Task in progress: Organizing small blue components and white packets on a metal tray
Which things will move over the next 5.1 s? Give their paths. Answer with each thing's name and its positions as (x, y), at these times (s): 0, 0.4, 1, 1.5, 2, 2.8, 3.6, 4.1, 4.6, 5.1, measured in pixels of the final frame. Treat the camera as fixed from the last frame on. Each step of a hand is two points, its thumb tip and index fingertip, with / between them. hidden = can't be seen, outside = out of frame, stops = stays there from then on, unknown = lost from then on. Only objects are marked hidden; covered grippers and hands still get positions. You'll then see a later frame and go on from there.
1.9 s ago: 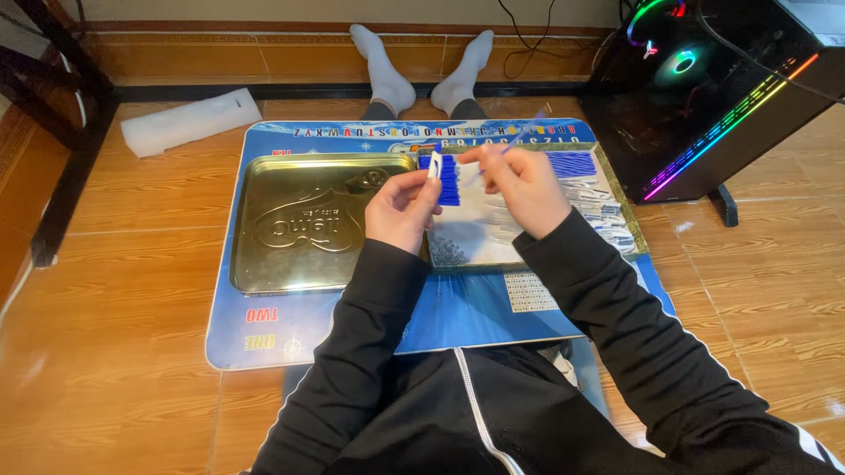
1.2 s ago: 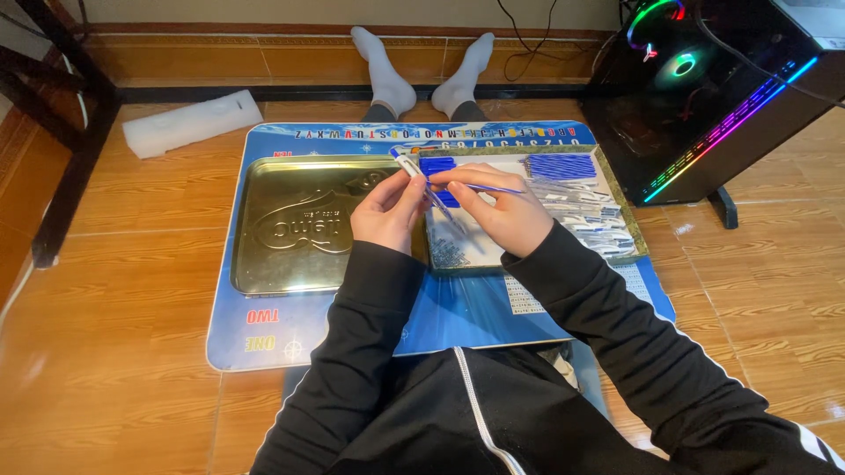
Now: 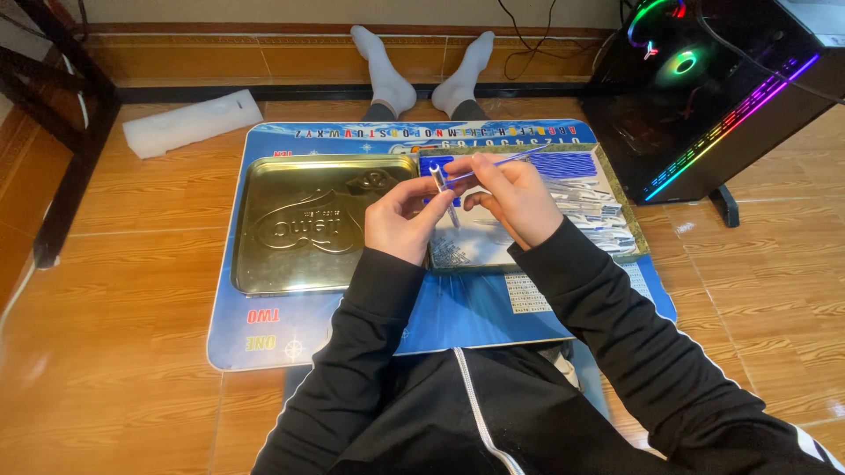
clear pen barrel with white clip: (445, 195) (453, 189) (455, 193) (414, 188) (402, 185) (438, 177) (529, 130) (459, 137) (477, 77) (518, 72)
thin blue ink refill: (499, 162) (508, 160) (531, 123) (470, 139) (480, 147) (501, 166) (528, 131) (456, 140) (477, 77) (518, 64)
blue pen plunger: (433, 168) (467, 166) (471, 159) (443, 158) (437, 160) hidden hidden hidden hidden hidden
thin blue ink refill: hidden hidden hidden hidden hidden hidden (458, 188) (439, 201) (443, 180) (434, 177)
left hand: (455, 194)/(439, 177) (462, 202)/(450, 187) (451, 201)/(452, 194) (413, 194)/(415, 194) (403, 189)/(402, 188) (390, 184)/(393, 173) (434, 214)/(439, 206) (442, 210)/(442, 195) (438, 217)/(443, 182) (431, 215)/(434, 183)
right hand: (471, 157)/(447, 171) (474, 170)/(461, 174) (478, 137)/(469, 139) (451, 161)/(450, 152) (448, 165)/(445, 156) (456, 178)/(447, 170) (487, 137)/(469, 136) (431, 151)/(415, 162) (447, 82)/(425, 110) (490, 68)/(458, 91)

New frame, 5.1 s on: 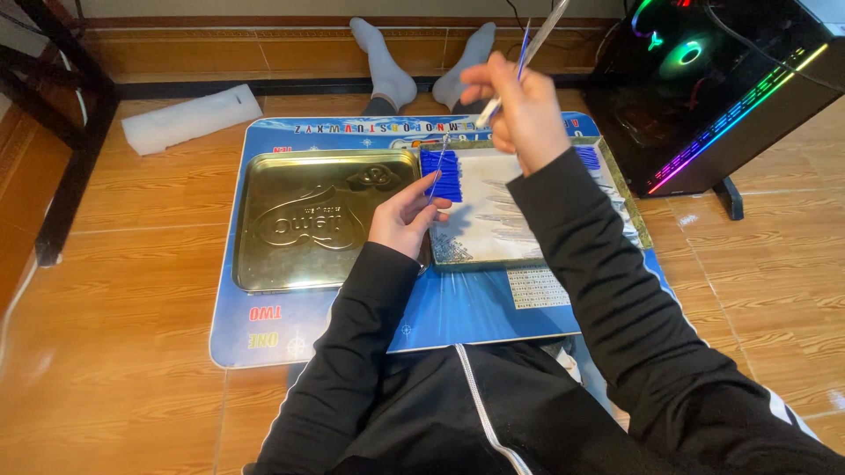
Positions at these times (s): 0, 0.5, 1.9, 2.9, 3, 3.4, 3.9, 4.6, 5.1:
clear pen barrel with white clip: (523, 61) (513, 109) hidden hidden hidden hidden (565, 121) (508, 192) (569, 193)
thin blue ink refill: (523, 53) (490, 106) (466, 144) hidden hidden hidden (578, 111) (510, 187) (571, 181)
thin blue ink refill: (437, 169) (431, 166) (443, 161) (552, 152) (551, 151) hidden hidden hidden hidden
left hand: (434, 207)/(437, 175) (418, 207)/(421, 172) (439, 200)/(436, 196) (437, 211)/(443, 206) (435, 211)/(444, 206) (435, 212)/(443, 205) (442, 201)/(447, 192) (482, 201)/(484, 188) (388, 192)/(376, 176)
right hand: (494, 57)/(462, 81) (463, 126)/(454, 130) (445, 146)/(435, 155) (555, 155)/(554, 145) (555, 156)/(553, 148) (568, 165)/(572, 159) (549, 128)/(540, 142) (492, 199)/(498, 190) (559, 204)/(566, 200)

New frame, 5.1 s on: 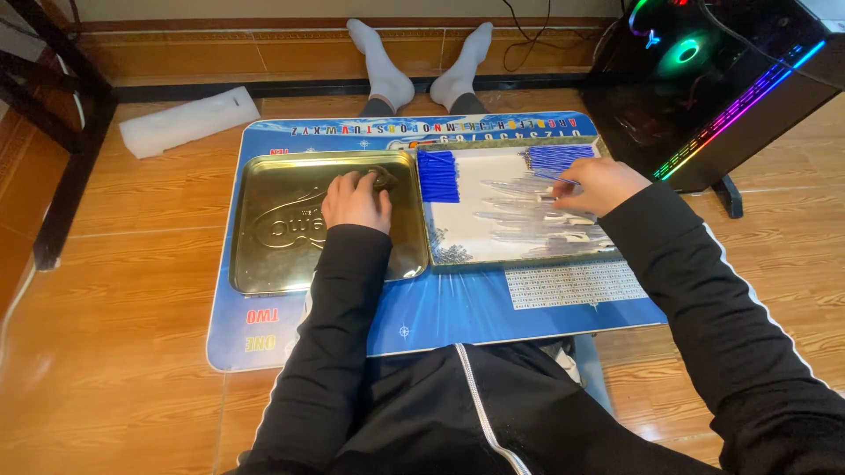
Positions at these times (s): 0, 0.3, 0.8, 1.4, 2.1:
clear pen barrel with white clip: (565, 193) (576, 193) (589, 178) (584, 170) (582, 175)
thin blue ink refill: (568, 181) (580, 180) (576, 172) (571, 162) (570, 165)
left hand: (384, 194)/(373, 178) (398, 207)/(386, 187) (418, 218)/(417, 192) (363, 193)/(349, 173) (412, 195)/(410, 174)
right hand: (556, 204)/(562, 200) (562, 206)/(568, 203) (563, 190)/(567, 185) (562, 170)/(560, 171) (561, 172)/(559, 173)

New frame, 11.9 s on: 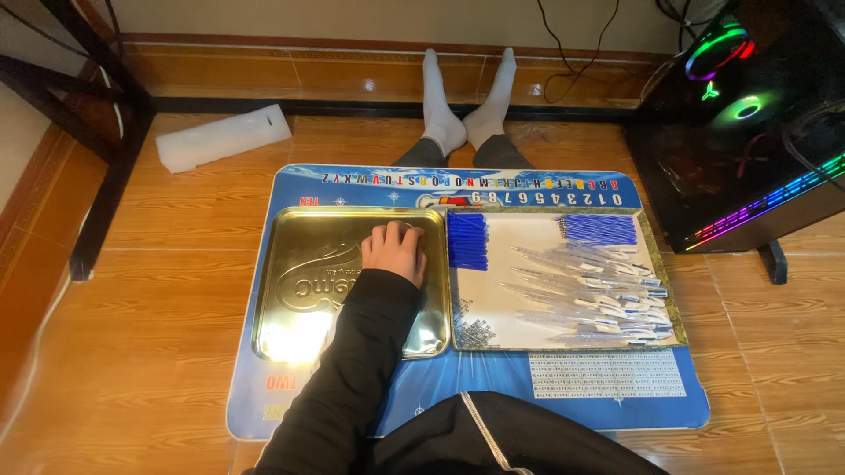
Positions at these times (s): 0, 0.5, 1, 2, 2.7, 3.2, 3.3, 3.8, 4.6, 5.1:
thin blue ink refill: hidden hidden (680, 73) (599, 200) hidden hidden hidden hidden hidden hidden
clear pen with white clip and blue plunger: hidden hidden hidden hidden hidden hidden hidden (578, 249) (474, 272) (468, 301)
left hand: (415, 252)/(417, 236) (415, 242)/(412, 225) (444, 246)/(425, 204) (449, 263)/(435, 223) (451, 270)/(437, 230) (451, 273)/(437, 235) (451, 274)/(437, 236) (449, 271)/(435, 235) (435, 253)/(437, 241) (428, 251)/(438, 246)

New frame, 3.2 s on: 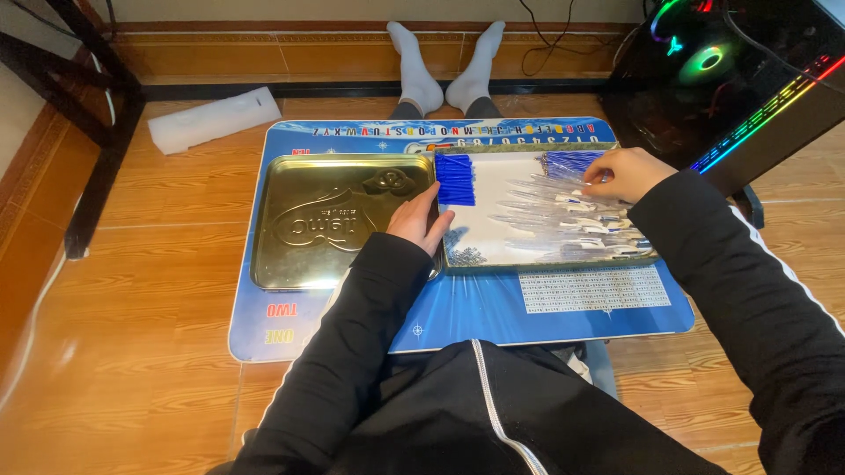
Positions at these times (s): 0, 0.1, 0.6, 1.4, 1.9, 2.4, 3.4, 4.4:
clear pen with white clip and blue plunger: hidden hidden (569, 184) (475, 198) (472, 223) (473, 223) (436, 199) (420, 201)
left hand: (453, 212)/(437, 183) (452, 213)/(437, 184) (451, 208)/(436, 182) (438, 181)/(439, 174) (432, 175)/(441, 174) (433, 174)/(443, 175) (417, 144)/(421, 147) (414, 141)/(422, 143)
right hand: (585, 192)/(586, 183) (584, 194)/(586, 185) (575, 175)/(576, 167) (469, 223)/(466, 207) (458, 258)/(474, 241) (463, 255)/(468, 243) (474, 259)/(471, 251) (466, 235)/(458, 220)

